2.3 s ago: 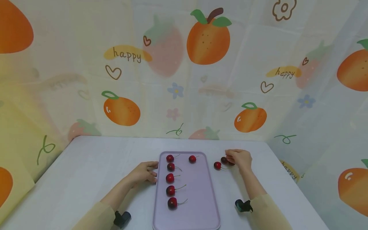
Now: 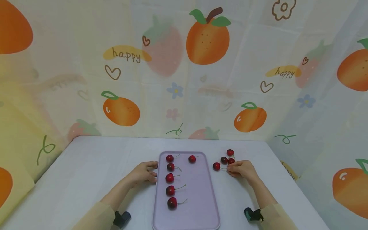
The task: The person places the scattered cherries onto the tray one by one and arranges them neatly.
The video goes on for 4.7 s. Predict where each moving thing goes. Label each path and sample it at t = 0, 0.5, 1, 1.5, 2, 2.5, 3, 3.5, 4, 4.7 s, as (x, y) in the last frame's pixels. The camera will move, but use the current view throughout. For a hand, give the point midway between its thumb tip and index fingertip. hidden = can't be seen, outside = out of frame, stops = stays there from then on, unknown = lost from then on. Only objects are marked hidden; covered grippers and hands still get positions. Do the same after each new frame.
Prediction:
red cherry: (216, 166) (216, 165) (214, 163) (209, 161) (203, 163) (197, 164) (193, 166) stops
right hand: (224, 167) (223, 165) (221, 163) (217, 161) (211, 161) (205, 163) (200, 164) stops

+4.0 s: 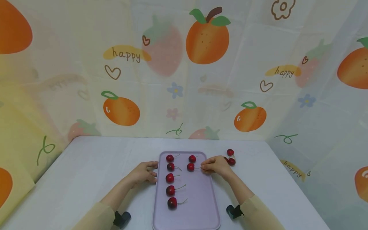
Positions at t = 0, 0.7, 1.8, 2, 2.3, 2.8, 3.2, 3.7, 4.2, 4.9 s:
right hand: (198, 165) (200, 164) (215, 158) (219, 156) (227, 153) (234, 154) (234, 154) (232, 156) stops

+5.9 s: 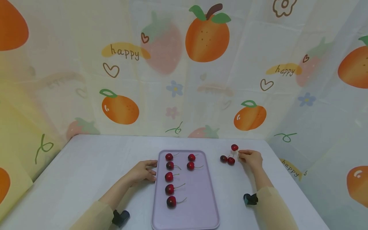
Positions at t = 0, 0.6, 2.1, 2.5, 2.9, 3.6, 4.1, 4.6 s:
red cherry: (235, 148) (232, 146) (202, 158) (197, 163) (193, 170) (190, 175) stops
right hand: (235, 153) (234, 150) (206, 161) (201, 166) (197, 171) (195, 175) stops

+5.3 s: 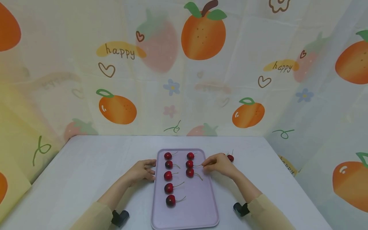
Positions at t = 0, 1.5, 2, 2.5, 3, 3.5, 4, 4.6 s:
right hand: (200, 166) (233, 144) (231, 146) (229, 149) (228, 149) (228, 150) (229, 151) (231, 151)

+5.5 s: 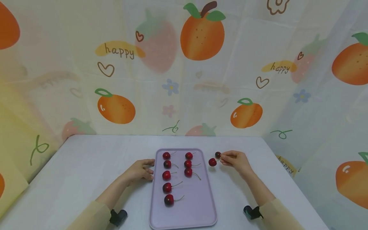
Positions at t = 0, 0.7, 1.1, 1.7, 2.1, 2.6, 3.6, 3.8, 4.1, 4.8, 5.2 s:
red cherry: (212, 162) (198, 176) (194, 180) (192, 183) stops
right hand: (218, 156) (204, 168) (200, 172) (197, 175) (197, 177) (198, 177) (208, 168) (214, 164) (221, 157) (225, 150) (223, 151)

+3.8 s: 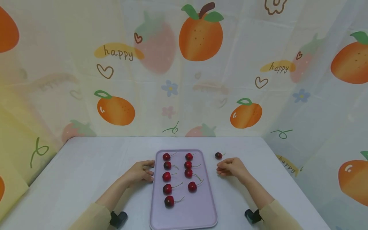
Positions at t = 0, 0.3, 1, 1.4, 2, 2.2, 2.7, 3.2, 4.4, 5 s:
dark red cherry: (219, 156) (219, 156) (219, 156) (219, 156) (218, 156) (218, 155) (218, 156) (217, 156) (219, 153) (210, 161)
right hand: (214, 164) (222, 158) (225, 151) (223, 151) (222, 152) (222, 152) (222, 153) (222, 154) (225, 153) (217, 159)

